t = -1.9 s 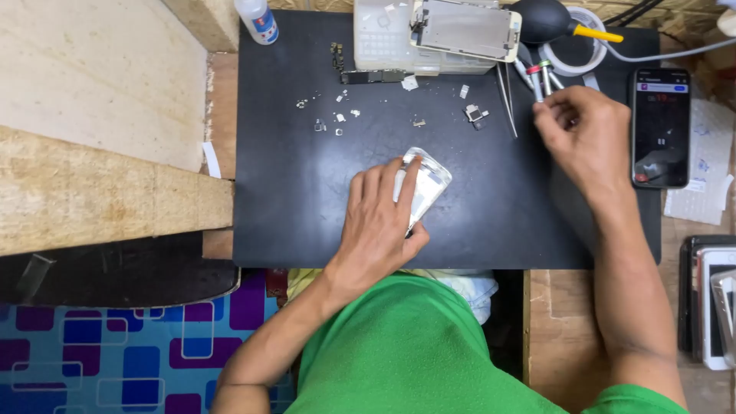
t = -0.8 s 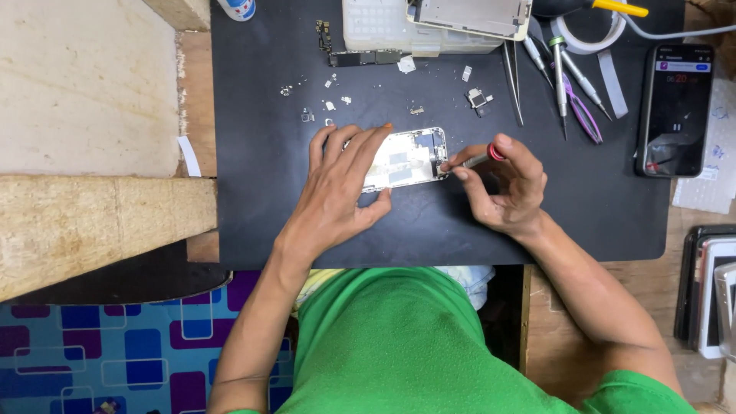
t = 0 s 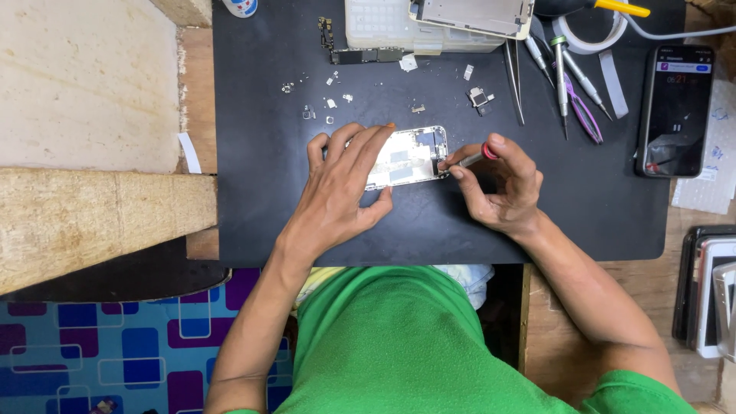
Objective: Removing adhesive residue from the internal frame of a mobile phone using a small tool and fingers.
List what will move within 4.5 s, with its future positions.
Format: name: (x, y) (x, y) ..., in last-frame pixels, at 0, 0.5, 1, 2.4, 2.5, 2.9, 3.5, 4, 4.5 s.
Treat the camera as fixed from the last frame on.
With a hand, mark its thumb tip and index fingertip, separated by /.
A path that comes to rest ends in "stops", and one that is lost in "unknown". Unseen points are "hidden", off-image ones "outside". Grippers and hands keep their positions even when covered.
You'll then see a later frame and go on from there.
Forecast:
red-capped screwdriver: (469, 160) (464, 165) (472, 160) (470, 161) (471, 161) (545, 124) (542, 140) (574, 137) (477, 138)
right hand: (456, 168)/(495, 129) (459, 172)/(487, 142) (472, 167)/(504, 130) (455, 177)/(504, 128) (450, 175)/(507, 125) (509, 138)/(594, 79) (511, 138)/(527, 138) (536, 136)/(553, 126) (457, 148)/(510, 105)

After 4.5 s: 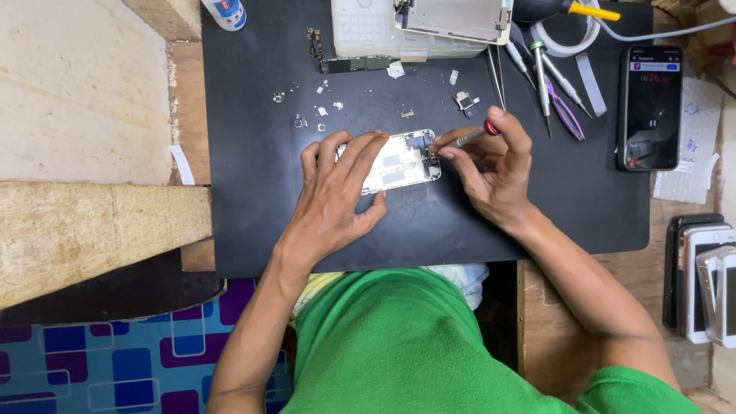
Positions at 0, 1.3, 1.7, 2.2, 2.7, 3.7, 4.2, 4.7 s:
red-capped screwdriver: (465, 139) (453, 141) (455, 141) (456, 140) (466, 134) (521, 127) (542, 123) (441, 164)
right hand: (447, 150)/(495, 106) (445, 157)/(477, 110) (449, 152)/(481, 107) (438, 155)/(481, 105) (445, 149)/(505, 93) (497, 127)/(512, 124) (518, 121)/(533, 117) (427, 171)/(427, 156)

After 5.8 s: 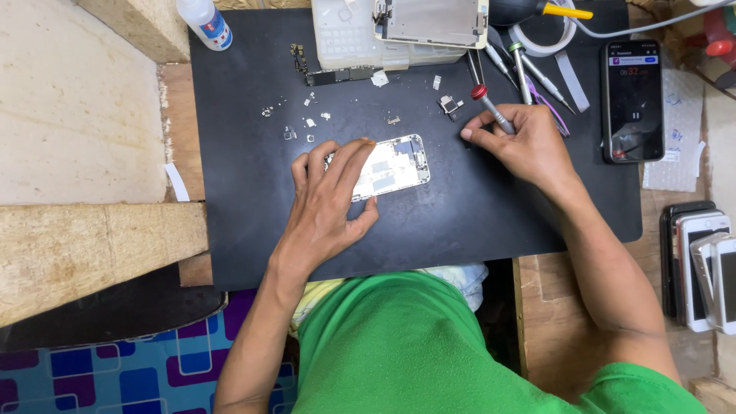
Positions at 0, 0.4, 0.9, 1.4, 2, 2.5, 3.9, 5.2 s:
red-capped screwdriver: (498, 116) (522, 122) (508, 130) (466, 152) (454, 158) (446, 164) (450, 168) (528, 145)
right hand: (466, 137)/(471, 131) (485, 130)/(487, 122) (507, 140)/(492, 129) (450, 162)/(503, 113) (439, 168)/(481, 128) (432, 174)/(474, 134) (442, 179)/(483, 140) (512, 142)/(519, 141)

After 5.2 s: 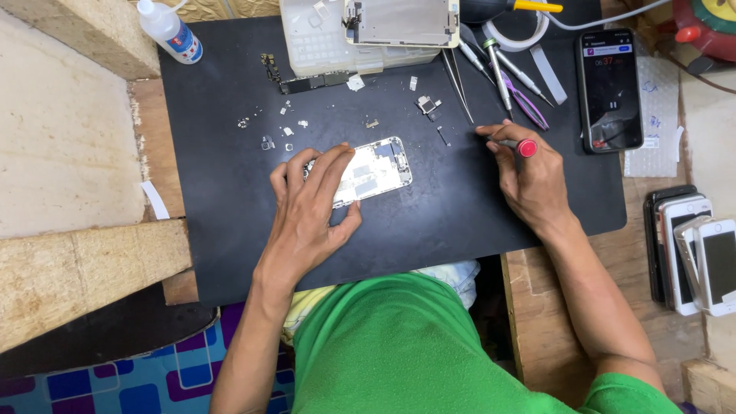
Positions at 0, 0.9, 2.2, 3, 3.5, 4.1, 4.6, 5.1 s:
red-capped screwdriver: (506, 143) (487, 105) (517, 58) (544, 51) (505, 98) (435, 155) (430, 153) (418, 163)
metal tweezers: (458, 85) (453, 74) (468, 73) stops
purple-handled cutters: (527, 105) (527, 105) hidden (514, 89) (495, 101) stops
green-capped screwdriver: (500, 82) (500, 82) (493, 43) (502, 59) stops
left hand: (354, 203)/(355, 155) (354, 205)/(354, 155) (353, 203)/(351, 157) (351, 202)/(352, 158) (352, 201)/(353, 157) (355, 204)/(353, 154) (353, 204)/(353, 153) (353, 207)/(331, 141)
right hand: (490, 140)/(496, 139) (471, 115)/(480, 109) (494, 64)/(504, 62) (516, 55)/(524, 52) (486, 112)/(492, 100) (423, 160)/(461, 123) (420, 162)/(453, 122) (408, 172)/(440, 132)

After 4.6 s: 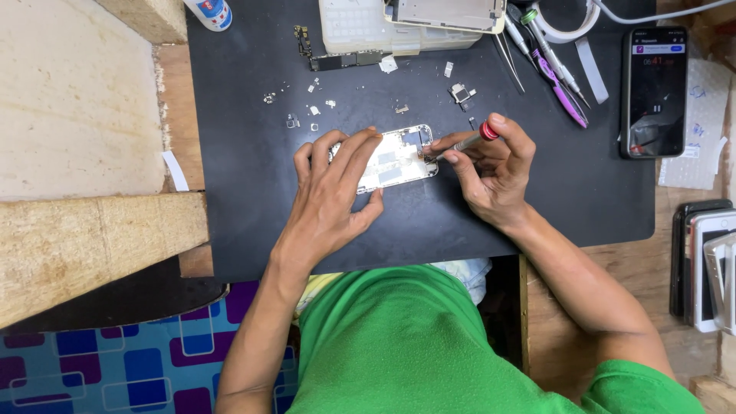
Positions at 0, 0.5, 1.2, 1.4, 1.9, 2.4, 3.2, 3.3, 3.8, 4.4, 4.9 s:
red-capped screwdriver: (463, 144) (451, 154) (448, 153) (453, 148) (458, 146) (457, 149) (462, 148) (467, 147) (567, 91) (555, 123) (583, 110)
left hand: (376, 191)/(382, 138) (376, 194)/(362, 123) (354, 200)/(316, 137) (354, 201)/(318, 139) (358, 200)/(320, 138) (357, 201)/(319, 139) (356, 200)/(322, 142) (355, 199)/(325, 145) (356, 193)/(329, 148) stops
right hand: (451, 153)/(493, 113) (438, 163)/(481, 122) (440, 159)/(477, 119) (445, 158)/(485, 115) (453, 155)/(494, 112) (439, 166)/(492, 117) (439, 162)/(499, 115) (443, 159)/(510, 110) (530, 100)/(555, 91) (528, 125)/(547, 119) (548, 114)/(569, 106)

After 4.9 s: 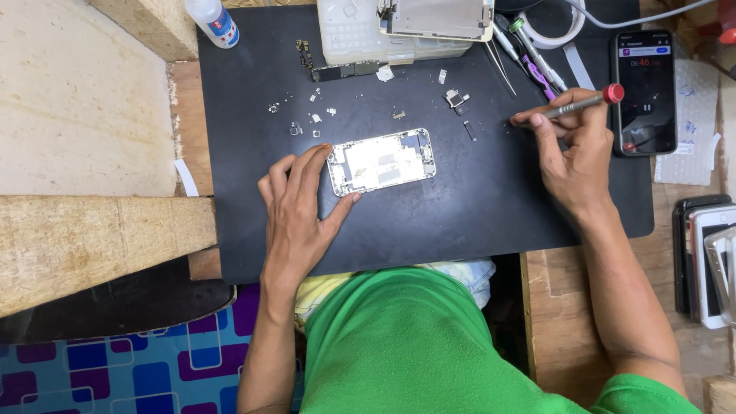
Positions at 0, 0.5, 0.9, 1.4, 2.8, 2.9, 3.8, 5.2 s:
red-capped screwdriver: (569, 108) (470, 139) (462, 143) (462, 143) (458, 147) (459, 145) (473, 139) (576, 99)
right hand: (536, 114)/(555, 105) (451, 151)/(505, 98) (447, 151)/(489, 106) (446, 152)/(490, 107) (461, 152)/(484, 114) (453, 156)/(486, 113) (448, 155)/(507, 105) (548, 101)/(561, 97)

